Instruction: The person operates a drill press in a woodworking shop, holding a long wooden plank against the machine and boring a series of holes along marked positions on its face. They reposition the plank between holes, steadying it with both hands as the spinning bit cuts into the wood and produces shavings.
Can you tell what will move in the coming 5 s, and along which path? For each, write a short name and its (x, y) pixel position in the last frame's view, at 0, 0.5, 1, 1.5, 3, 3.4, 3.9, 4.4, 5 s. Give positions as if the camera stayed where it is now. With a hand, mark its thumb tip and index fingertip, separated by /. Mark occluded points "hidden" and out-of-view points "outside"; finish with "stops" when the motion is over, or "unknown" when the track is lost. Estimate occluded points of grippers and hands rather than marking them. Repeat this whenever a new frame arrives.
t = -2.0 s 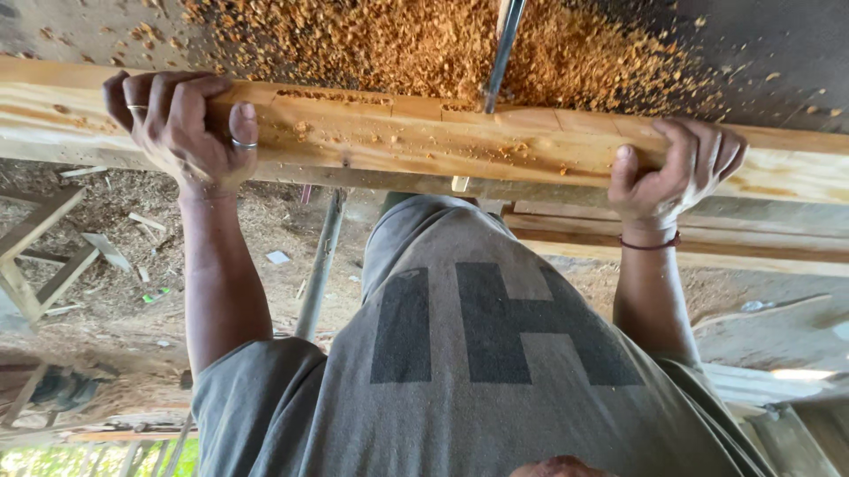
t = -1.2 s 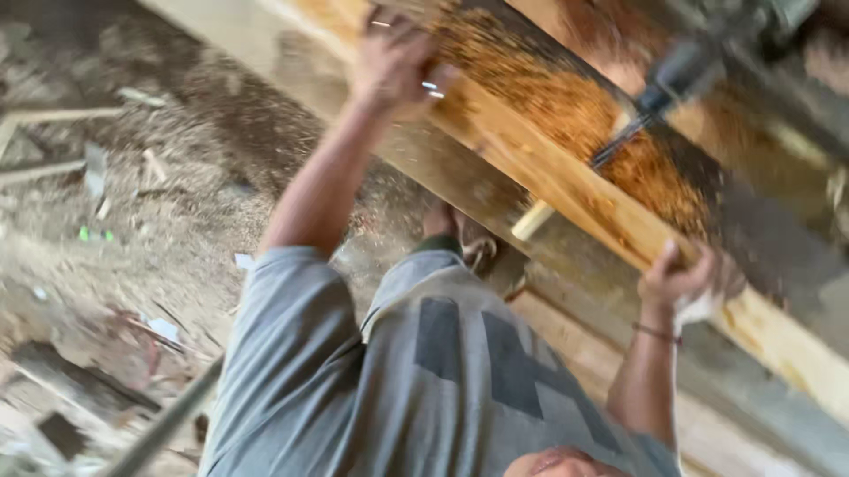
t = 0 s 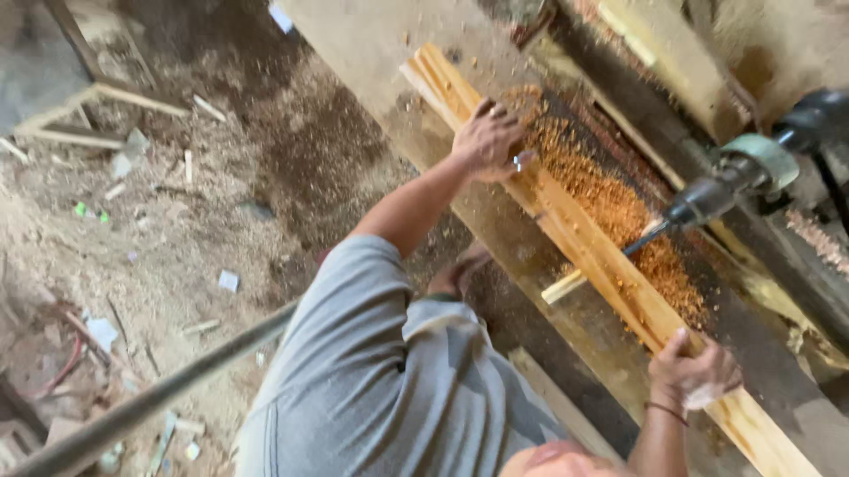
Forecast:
long wooden plank: (605, 272) (599, 276) (571, 289) (556, 297) (567, 283) (575, 280) (560, 283) (554, 285) (561, 280)
left hand: (538, 155)/(521, 142) (514, 163)/(507, 145) (491, 186)/(480, 174) (480, 200)/(469, 187) (490, 184)/(476, 169) (498, 173)/(486, 160) (488, 177)/(476, 166) (480, 185)/(468, 172) (488, 180)/(477, 168)
right hand: (684, 330)/(691, 345) (674, 342)/(685, 352) (650, 363)/(665, 369) (631, 368)/(643, 377) (637, 350)/(651, 359) (646, 349)/(656, 359) (634, 354)/(648, 361) (627, 356)/(640, 362) (632, 349)/(645, 357)

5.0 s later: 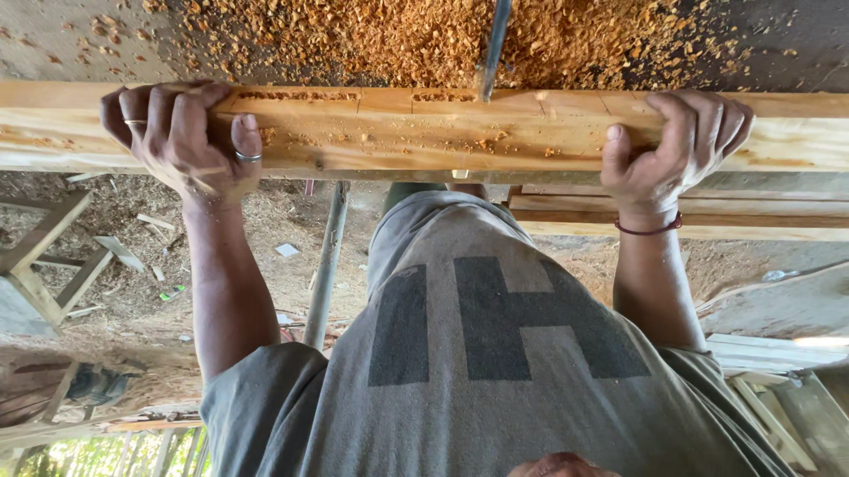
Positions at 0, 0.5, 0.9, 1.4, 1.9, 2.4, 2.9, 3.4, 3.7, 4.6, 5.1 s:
long wooden plank: (459, 130) (462, 121) (465, 103) (461, 123) (454, 134) (452, 127) (452, 121) (454, 107) (454, 98) (442, 130) (440, 128)
left hand: (243, 113)/(223, 91) (238, 104)/(217, 80) (228, 75)/(204, 50) (236, 108)/(221, 86) (240, 126)/(220, 101) (230, 113)/(215, 91) (226, 102)/(207, 80) (213, 76)/(193, 50) (202, 66)/(185, 41) (219, 116)/(203, 89) (221, 115)/(200, 92)
right hand: (619, 122)/(650, 102) (622, 116)/(653, 95) (630, 98)/(661, 77) (625, 116)/(656, 91) (612, 122)/(645, 101) (614, 117)/(645, 95) (614, 112)/(646, 91) (620, 103)/(651, 82) (624, 95)/(654, 72) (602, 120)/(638, 99) (603, 121)/(635, 100)

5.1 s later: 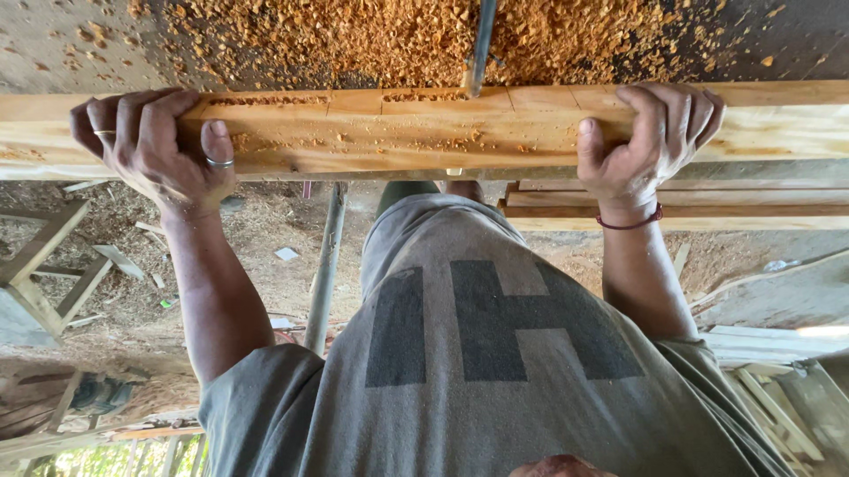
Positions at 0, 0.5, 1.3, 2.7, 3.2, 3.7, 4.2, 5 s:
long wooden plank: (430, 129) (429, 126) (430, 114) (422, 129) (421, 124) (422, 114) (422, 94) (415, 135)
left hand: (214, 121)/(193, 98) (207, 119)/(189, 96) (200, 103)/(181, 80) (201, 122)/(185, 97) (196, 111)/(180, 91) (192, 102)/(171, 79) (175, 66)/(152, 43) (197, 134)/(181, 111)
right hand: (589, 117)/(621, 96) (587, 113)/(619, 92) (592, 103)/(624, 81) (579, 113)/(611, 94) (579, 111)/(612, 91) (583, 103)/(616, 82) (593, 88)/(622, 69) (656, 127)/(674, 103)

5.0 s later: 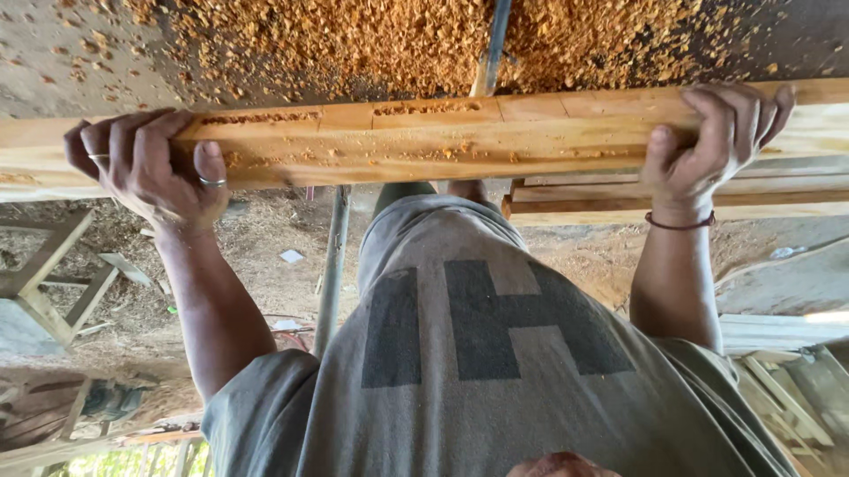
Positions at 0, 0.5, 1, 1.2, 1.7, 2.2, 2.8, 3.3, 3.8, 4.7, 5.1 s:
long wooden plank: (422, 139) (416, 136) (414, 132) (413, 132) (410, 128) (409, 120) (412, 95) (411, 137) stops
left hand: (203, 144)/(185, 122) (208, 140)/(195, 112) (208, 127)/(187, 112) (209, 128)/(186, 110) (209, 124)/(181, 107) (199, 117)/(174, 98) (186, 80)/(161, 64) (210, 137)/(192, 120) (215, 139)/(196, 121) stops
right hand: (665, 125)/(683, 99) (668, 117)/(678, 98) (667, 110)/(678, 94) (669, 108)/(677, 93) (667, 102)/(680, 92) (667, 95)/(680, 83) (678, 74)/(692, 63) (658, 109)/(672, 95) (663, 106)/(680, 94) (669, 99)/(686, 86) (668, 98)/(686, 86)

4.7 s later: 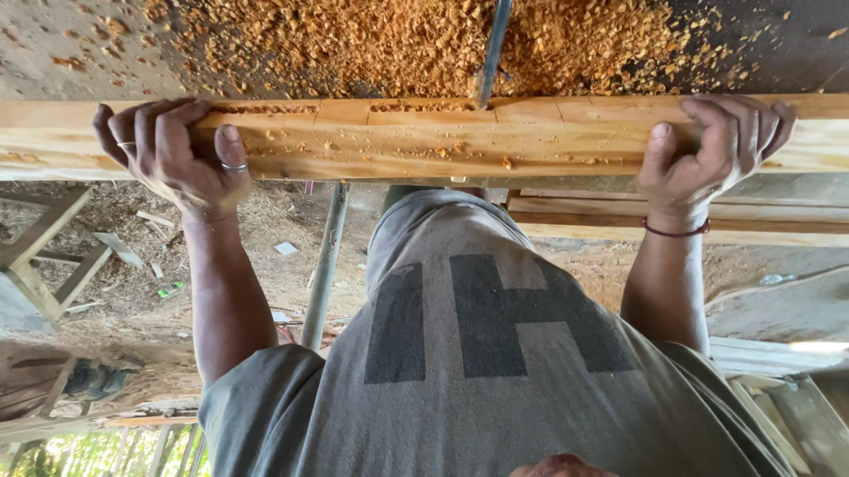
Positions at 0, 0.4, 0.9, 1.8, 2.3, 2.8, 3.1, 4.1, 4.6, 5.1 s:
long wooden plank: (417, 138) (417, 137) (417, 137) (415, 128) (414, 120) (414, 112) (412, 125) (410, 111) (417, 111) (414, 119)
left hand: (222, 128)/(206, 111) (225, 125)/(207, 110) (220, 131)/(205, 112) (216, 116)/(199, 101) (209, 108)/(187, 92) (198, 93)/(181, 73) (208, 111)/(192, 94) (207, 97)/(189, 87) (206, 94)/(186, 79) (204, 106)/(189, 83)
right hand: (666, 121)/(683, 109) (665, 120)/(683, 109) (666, 118)/(685, 108) (670, 110)/(686, 102) (675, 107)/(694, 93) (677, 97)/(695, 89) (668, 105)/(690, 94) (683, 99)/(705, 88) (686, 89)/(709, 82) (672, 100)/(695, 86)

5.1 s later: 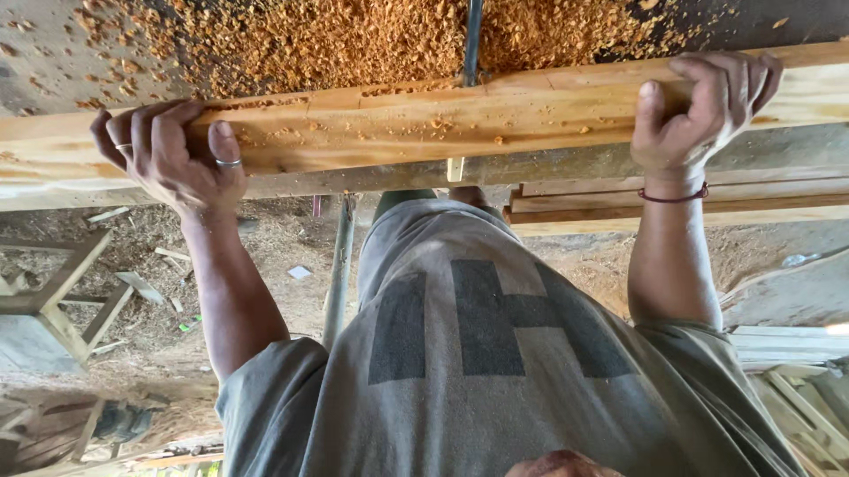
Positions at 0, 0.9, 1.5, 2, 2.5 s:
left hand: (214, 129)/(199, 112) outside outside outside outside
right hand: (652, 80)/(674, 66) (657, 100)/(672, 85) outside outside outside

